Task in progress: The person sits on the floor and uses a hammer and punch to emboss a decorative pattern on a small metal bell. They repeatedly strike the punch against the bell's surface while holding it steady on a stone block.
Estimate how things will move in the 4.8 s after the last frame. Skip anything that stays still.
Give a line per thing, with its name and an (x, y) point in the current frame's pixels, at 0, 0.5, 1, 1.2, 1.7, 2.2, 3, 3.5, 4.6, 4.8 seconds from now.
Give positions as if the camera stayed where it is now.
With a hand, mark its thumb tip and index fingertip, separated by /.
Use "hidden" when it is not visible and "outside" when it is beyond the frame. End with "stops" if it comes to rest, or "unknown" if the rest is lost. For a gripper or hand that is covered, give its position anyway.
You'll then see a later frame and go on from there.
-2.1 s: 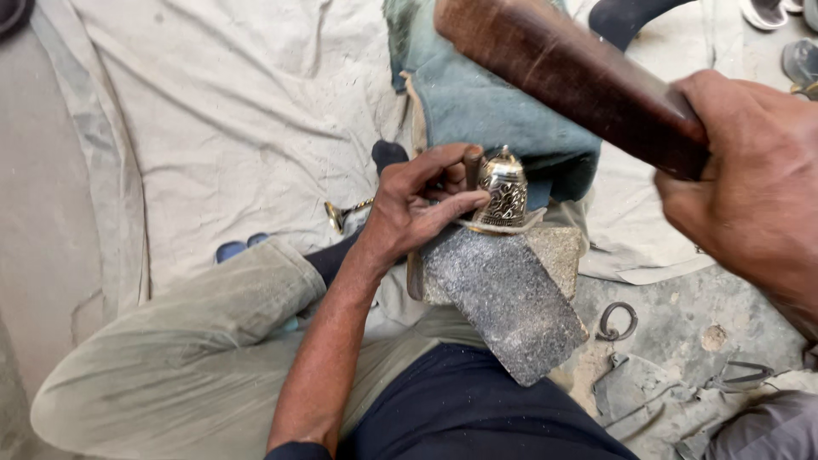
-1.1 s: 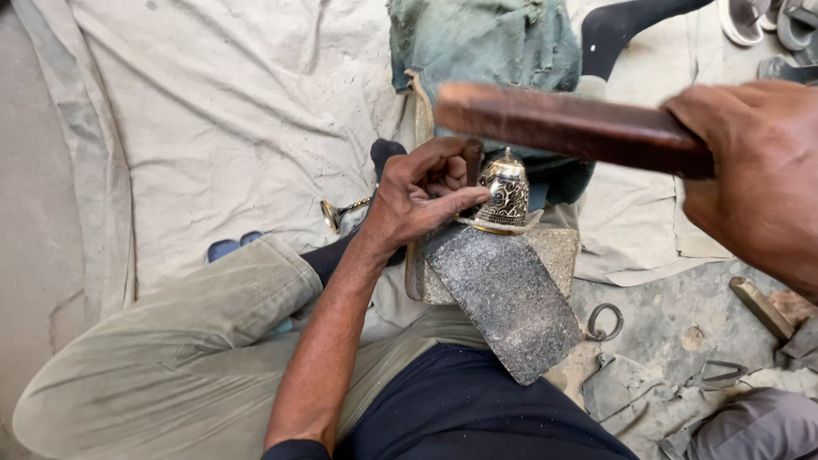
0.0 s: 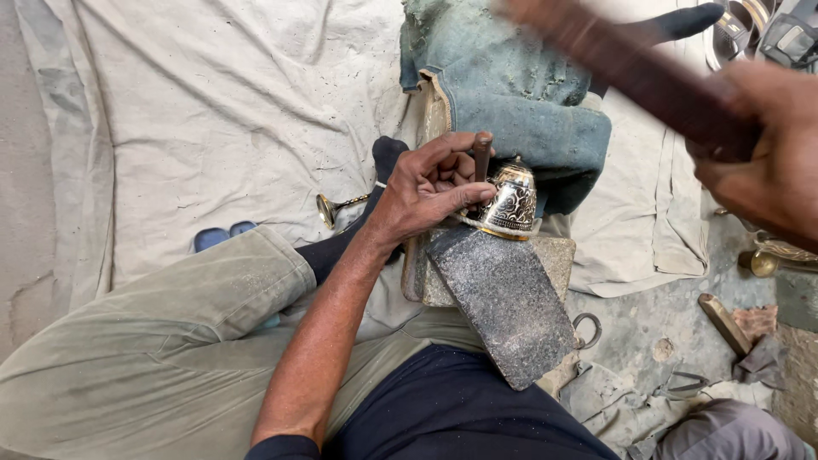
dark wooden mallet stick: (639, 74) (687, 63) (603, 133) (728, 127) (611, 332) hidden hidden hidden (673, 278) (701, 317)
small metal punch: (482, 158) (481, 159) (470, 160) (407, 130) (501, 196) (579, 251) (547, 242) hidden hidden hidden
engraved brass bell: (511, 201) (511, 201) (511, 201) (511, 201) (511, 201) (555, 214) (550, 206) (573, 201) stops
left hand: (510, 188)/(509, 122) (508, 185)/(508, 119) (493, 187)/(484, 127) (435, 159)/(417, 118) (535, 251)/(515, 201) (599, 271)/(596, 212) (566, 257)/(568, 243) (504, 283)/(510, 266) (499, 306)/(510, 282) (522, 315)/(540, 286)
right hand: (694, 161)/(689, 114) (675, 137)/(683, 104) (697, 176)/(688, 151) (650, 201)/(667, 198) (612, 274)/(614, 262) (595, 224)/(557, 213) (573, 231)/(540, 193) (629, 245)/(642, 226) (730, 282)/(707, 281) (770, 319)/(740, 307)

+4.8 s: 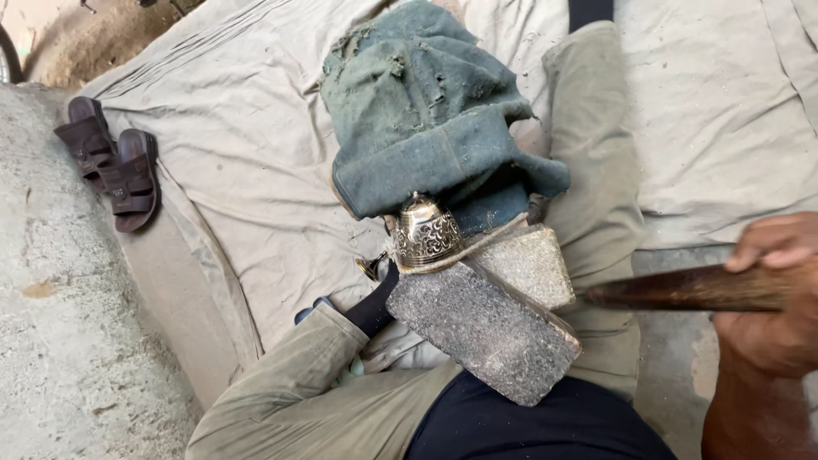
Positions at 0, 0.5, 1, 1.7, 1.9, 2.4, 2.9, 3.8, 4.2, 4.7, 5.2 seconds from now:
dark wooden mallet stick: (703, 289) (594, 222) (624, 164) (632, 148) (598, 160) (566, 177) (613, 107) (602, 137) (577, 184) (631, 157) (595, 122)
small metal punch: hidden (375, 193) (419, 182) (450, 188) (437, 186) (434, 188) (436, 181) (438, 188) (419, 199) (447, 182) (456, 173)
left hand: (358, 375)/(339, 354) (391, 214)/(383, 186) (422, 212)/(424, 164) (442, 216)/(447, 175) (439, 215)/(435, 170) (436, 218)/(429, 165) (434, 217)/(433, 162) (434, 218)/(438, 168) (417, 220)/(412, 187) (453, 214)/(444, 166) (463, 203)/(455, 156)
right hand: (794, 273)/(760, 260) (565, 253)/(571, 237) (567, 212)/(576, 177) (594, 234)/(615, 206) (597, 236)/(618, 200) (611, 222)/(614, 196) (595, 196)/(605, 170) (598, 223)/(616, 198) (595, 233)/(616, 215) (605, 224)/(617, 177) (624, 194)/(615, 166)

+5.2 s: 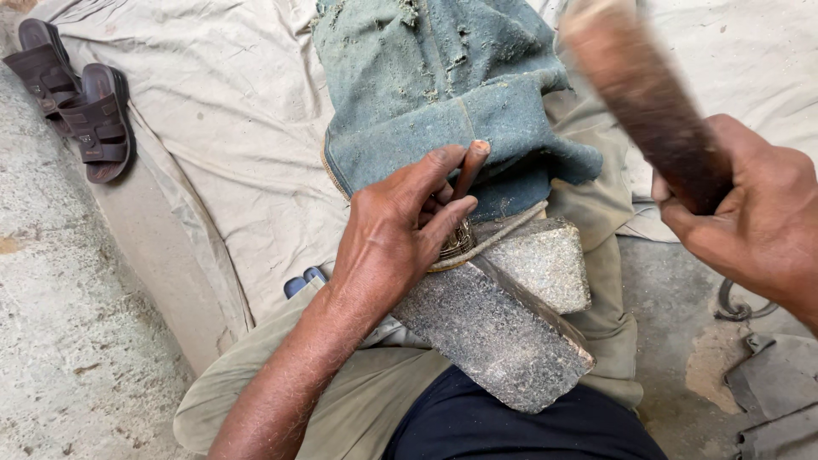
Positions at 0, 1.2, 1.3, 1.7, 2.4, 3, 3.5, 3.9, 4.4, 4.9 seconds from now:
dark wooden mallet stick: (649, 109) (686, 97) (605, 162) (682, 146) (718, 146) (682, 148) (658, 211) (612, 235) (729, 177) (651, 127)
small metal punch: (468, 171) (476, 176) (480, 185) (487, 185) (501, 184) (503, 190) (423, 232) (443, 237) (464, 241) (477, 226)
left hand: (474, 210)/(469, 151) (471, 214)/(470, 148) (470, 218)/(475, 159) (475, 228)/(487, 167) (489, 222)/(509, 165) (488, 230)/(506, 172) (455, 277)/(449, 230) outside (474, 265)/(463, 223) (486, 254)/(467, 214)
right hand: (671, 205)/(667, 169) (663, 204)/(667, 168) (662, 203)/(666, 170) (625, 230)/(636, 198) (647, 234)/(652, 202) (652, 238)/(656, 201) (612, 270)/(618, 236) (585, 269)/(585, 233) (675, 262)/(707, 195) (668, 236)/(661, 206)

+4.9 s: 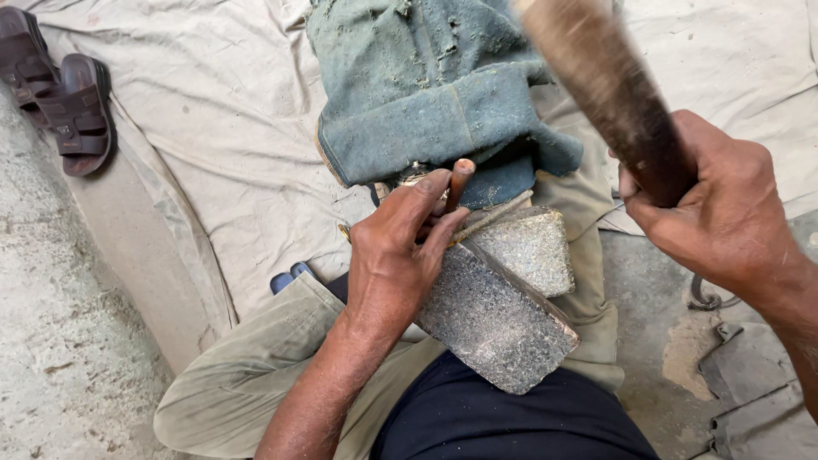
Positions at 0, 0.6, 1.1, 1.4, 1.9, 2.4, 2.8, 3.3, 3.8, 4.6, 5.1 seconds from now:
dark wooden mallet stick: (611, 96) (566, 102) (579, 79) (506, 143) (521, 83) (517, 131) (529, 93) (498, 132) (526, 67) (447, 110) (469, 66)
small metal punch: (456, 187) (458, 181) (452, 185) (441, 189) (432, 186) (422, 194) (412, 193) (396, 195) (389, 195) (368, 199) (363, 198)
left hand: (465, 215)/(447, 173) (462, 215)/(449, 171) (454, 213)/(438, 170) (448, 216)/(431, 173) (439, 218)/(422, 172) (428, 220)/(407, 172) (423, 223)/(398, 172) (412, 224)/(386, 175) (405, 225)/(374, 175) (387, 227)/(361, 181) (381, 224)/(353, 180)
right hand: (627, 196)/(621, 169) (623, 199)/(619, 174) (611, 180)/(612, 163) (622, 179)/(603, 153) (584, 179)/(580, 146) (625, 185)/(605, 158) (623, 175)/(616, 147) (612, 175)/(600, 141) (594, 159)/(589, 116) (543, 157)/(542, 132) (570, 163)/(571, 118)

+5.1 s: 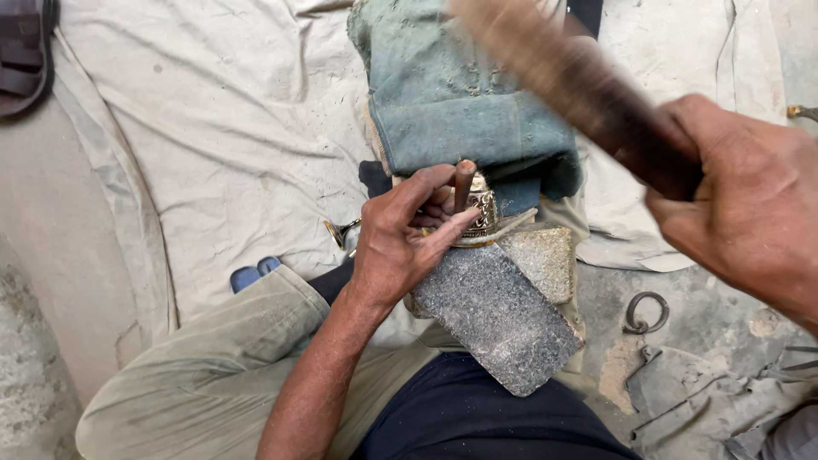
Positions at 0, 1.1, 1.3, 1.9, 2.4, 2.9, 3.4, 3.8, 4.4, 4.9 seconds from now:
dark wooden mallet stick: (582, 92) (539, 102) (572, 54) (515, 67) (502, 112) (476, 115) (482, 51) (457, 70) (476, 119) (451, 95)
small metal punch: (461, 188) (437, 176) (433, 177) (422, 171) (416, 174) (403, 175) (396, 172) (397, 172) (383, 173) (376, 168)
left hand: (473, 215)/(458, 170) (447, 211)/(432, 164) (445, 210)/(429, 162) (437, 207)/(423, 151) (432, 201)/(418, 149) (430, 194)/(413, 142) (423, 195)/(407, 136) (421, 194)/(405, 137) (418, 185)/(396, 124) (411, 186)/(392, 126)
right hand: (660, 182)/(663, 148) (632, 167)/(617, 139) (611, 149)/(600, 118) (597, 143)/(592, 96) (612, 146)/(602, 121) (594, 143)/(586, 125) (569, 126)/(565, 69) (556, 109)/(538, 69) (599, 133)/(565, 105) (570, 119)/(549, 85)

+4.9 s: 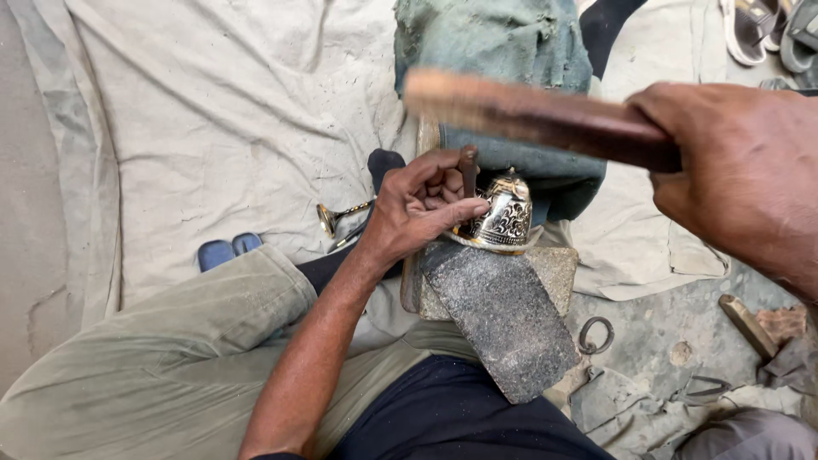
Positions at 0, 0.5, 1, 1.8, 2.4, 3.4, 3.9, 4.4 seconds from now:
dark wooden mallet stick: (543, 119) (577, 136) (594, 272) hidden hidden (782, 273) (686, 211) (778, 202)
small metal punch: (468, 175) (470, 180) (415, 198) (535, 246) (453, 229) (568, 149) (590, 129) (602, 184)
engraved brass bell: (502, 212) (502, 212) (502, 212) (643, 239) outside stops
left hand: (505, 200)/(494, 137) (512, 200)/(503, 140) (437, 207)/(433, 182) (572, 270)/(540, 211) (478, 228)/(473, 205) (584, 185)/(570, 142) (604, 160)/(592, 117) (602, 214)/(606, 166)
right hand: (664, 167)/(648, 132) (715, 171)/(682, 138) (579, 284)/(598, 251) (580, 235)/(548, 206) (635, 242)/(640, 219) outside (651, 214)/(640, 206) (706, 245)/(721, 217)

